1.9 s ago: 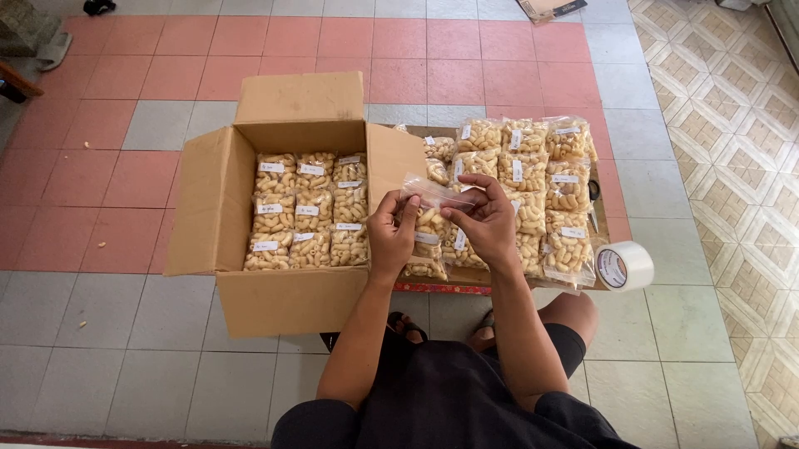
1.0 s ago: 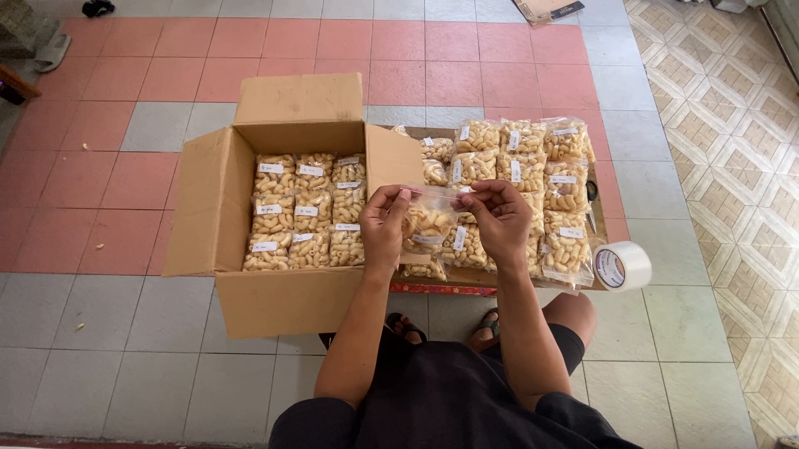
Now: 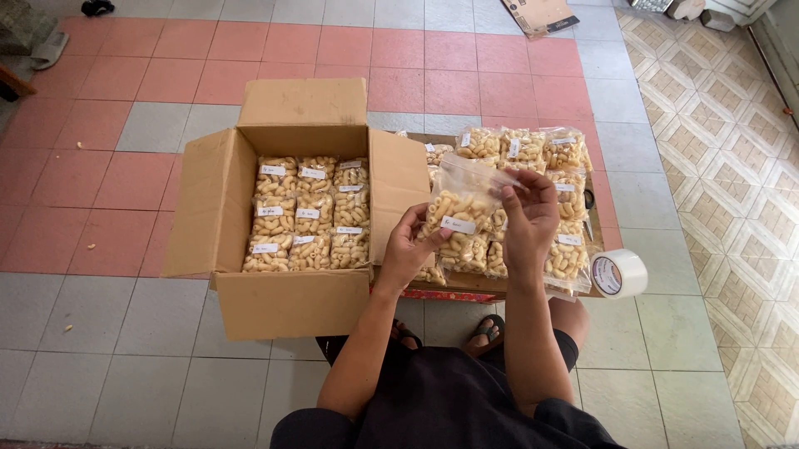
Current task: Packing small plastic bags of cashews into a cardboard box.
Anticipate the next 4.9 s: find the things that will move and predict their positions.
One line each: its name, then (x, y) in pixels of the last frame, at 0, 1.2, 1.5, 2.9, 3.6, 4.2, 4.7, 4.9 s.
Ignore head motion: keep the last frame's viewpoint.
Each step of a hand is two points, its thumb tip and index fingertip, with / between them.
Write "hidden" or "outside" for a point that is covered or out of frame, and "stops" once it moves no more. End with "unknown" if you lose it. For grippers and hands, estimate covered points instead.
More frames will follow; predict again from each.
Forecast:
small labeled plastic bag of cashews: (462, 203) (433, 213) (427, 210) (345, 160) (345, 161) stops
left hand: (449, 232)/(439, 208) (418, 221)/(414, 197) (408, 217)/(402, 194) (343, 166)/(342, 163) (342, 173)/(339, 168) (338, 167)/(343, 164) (335, 173)/(342, 160) (334, 172)/(339, 157)
right hand: (507, 187)/(523, 173) (419, 262)/(441, 177) (412, 243)/(441, 197) (351, 168)/(355, 159) (342, 168)/(342, 162) (360, 174)/(346, 143) (360, 162)/(344, 141) (363, 161)/(344, 142)

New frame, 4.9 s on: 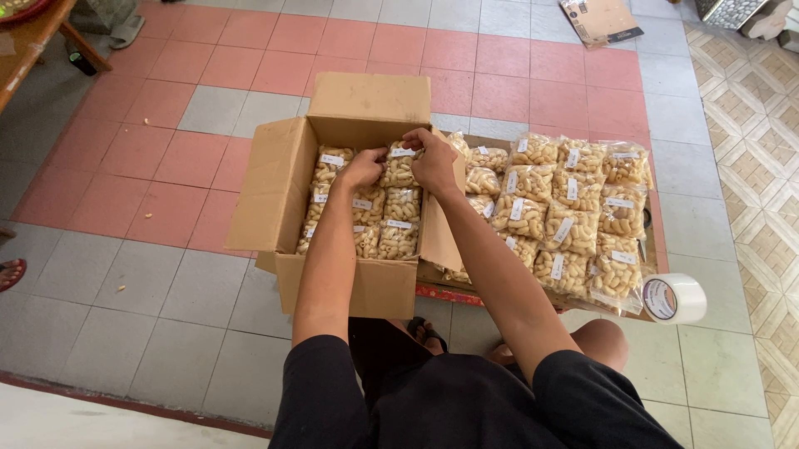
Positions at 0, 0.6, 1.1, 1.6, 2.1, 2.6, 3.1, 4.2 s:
small labeled plastic bag of cashews: (401, 166) (411, 167) stops
small labeled plastic bag of cashews: (571, 231) (571, 231) (571, 231) (571, 231) (571, 231) (576, 230) (600, 224) (524, 235)
left hand: (388, 170)/(394, 156) (411, 169)/(416, 150) (418, 180)/(418, 148) (421, 181)/(419, 151) (420, 178)/(419, 150) (421, 178)/(422, 148) (422, 171)/(413, 165) (522, 216)/(527, 190)
right hand: (419, 162)/(403, 142) (458, 157)/(456, 135) (561, 196)/(567, 182) (561, 236)/(578, 222) (540, 249)/(577, 232) (559, 230)/(598, 227) (590, 221)/(635, 227) (521, 243)/(550, 234)

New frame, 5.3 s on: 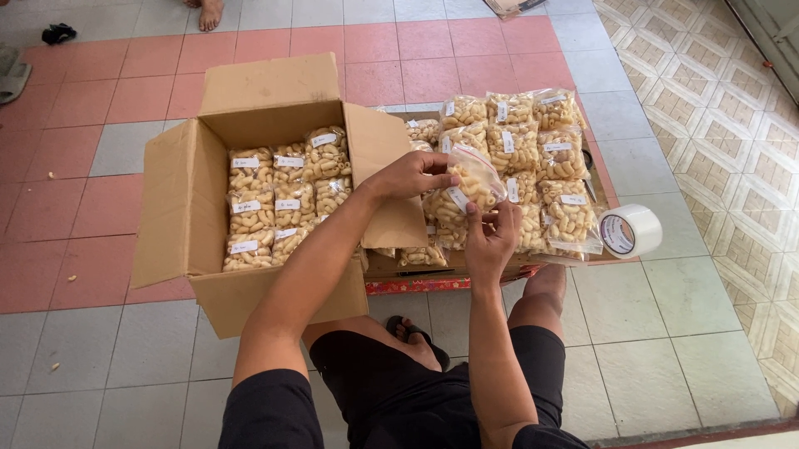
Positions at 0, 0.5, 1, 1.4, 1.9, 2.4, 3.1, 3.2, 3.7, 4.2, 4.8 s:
small labeled plastic bag of cashews: (468, 187) (454, 198) (456, 201) (452, 204) (451, 204) (463, 196) (461, 195) (461, 194) (453, 176) (427, 110) (263, 122)
left hand: (460, 179)/(464, 172) (451, 173)/(458, 178) (455, 175)/(454, 182) (459, 179)/(456, 184) (458, 185)/(452, 184) (456, 204)/(452, 191) (452, 204)/(452, 193) (451, 203)/(457, 191) (457, 179)/(451, 143) (411, 134)/(405, 81) (254, 130)/(235, 107)
right hand: (474, 203)/(486, 203) (478, 206)/(478, 199) (486, 206)/(483, 205) (471, 207)/(475, 206) (468, 209)/(475, 207) (494, 207)/(494, 203) (446, 213)/(464, 191) (446, 217)/(471, 186) (405, 213)/(500, 179) (394, 132)/(477, 86) (259, 160)/(256, 87)

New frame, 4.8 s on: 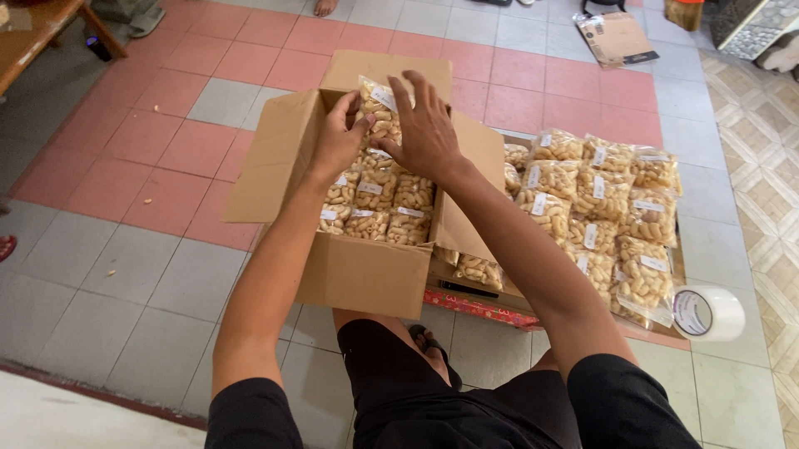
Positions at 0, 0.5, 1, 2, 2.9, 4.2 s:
small labeled plastic bag of cashews: (385, 110) (378, 140) (379, 142) stops
left hand: (374, 114)/(362, 90) (364, 142)/(359, 133) (364, 147)/(361, 145) (389, 171)/(375, 128) stops
right hand: (369, 142)/(391, 77) (379, 165)/(365, 129) (380, 169)/(371, 130) (387, 203)/(380, 130) (402, 182)/(385, 127) (398, 185)/(382, 128)

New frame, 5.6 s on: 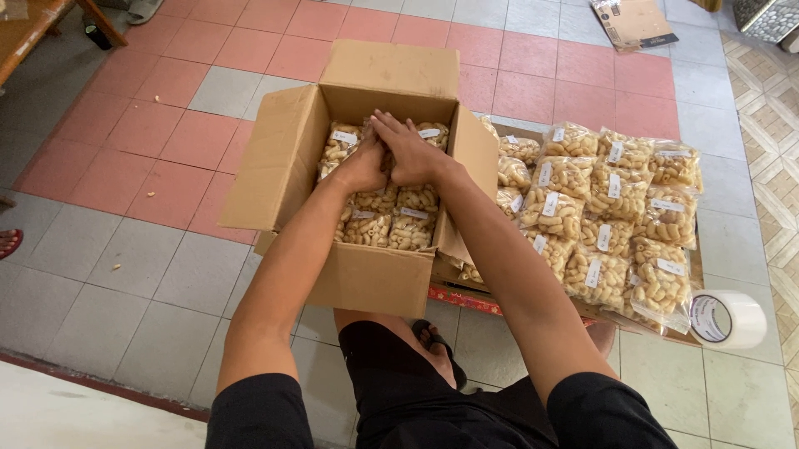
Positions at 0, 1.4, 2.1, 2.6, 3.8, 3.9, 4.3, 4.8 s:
small labeled plastic bag of cashews: (553, 212) (550, 212) (521, 136) (409, 119) (398, 126) stops
left hand: (394, 174)/(395, 122) (426, 158)/(429, 114) (434, 159)/(441, 134) (400, 126)/(400, 102) (368, 106)/(380, 108) (370, 107)/(381, 107) (387, 113)/(385, 112) (383, 114)/(386, 117)
right hand: (401, 172)/(370, 117) (549, 232)/(546, 197) (511, 148)/(545, 118) (403, 155)/(431, 116) (412, 122)/(443, 85) (413, 121)/(442, 84) (418, 119)/(439, 91) (410, 125)/(430, 90)

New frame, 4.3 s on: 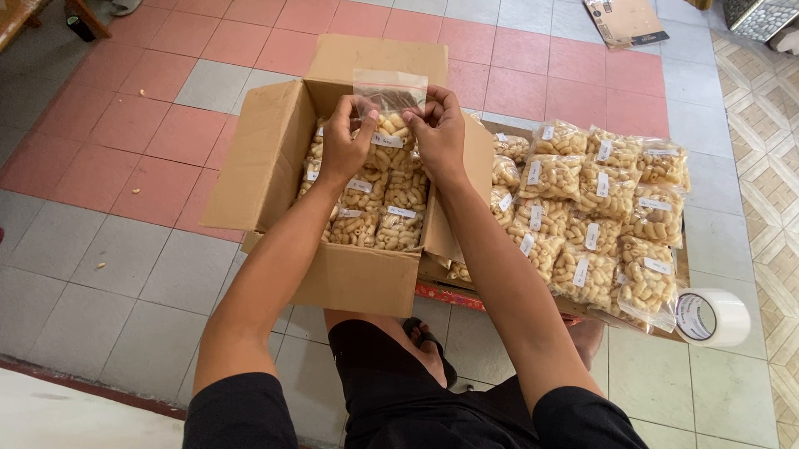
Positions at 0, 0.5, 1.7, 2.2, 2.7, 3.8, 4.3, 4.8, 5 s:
small labeled plastic bag of cashews: (390, 121) (387, 124) (363, 136) (361, 140) (363, 135) (329, 123) (332, 123) stops
left hand: (372, 108)/(370, 107) (368, 109)/(371, 112) (347, 110)/(343, 92) (332, 106)/(325, 95) (340, 103)/(328, 98) (327, 144)/(312, 109) (327, 170)/(318, 113) (332, 176)/(323, 116) (332, 175)/(323, 113)
right hand: (405, 114)/(426, 86) (396, 120)/(417, 84) (360, 169)/(358, 111) (358, 175)/(361, 105) (373, 168)/(374, 82) (328, 151)/(347, 106) (334, 150)/(348, 111) (333, 148)/(352, 111) (339, 153)/(346, 106)

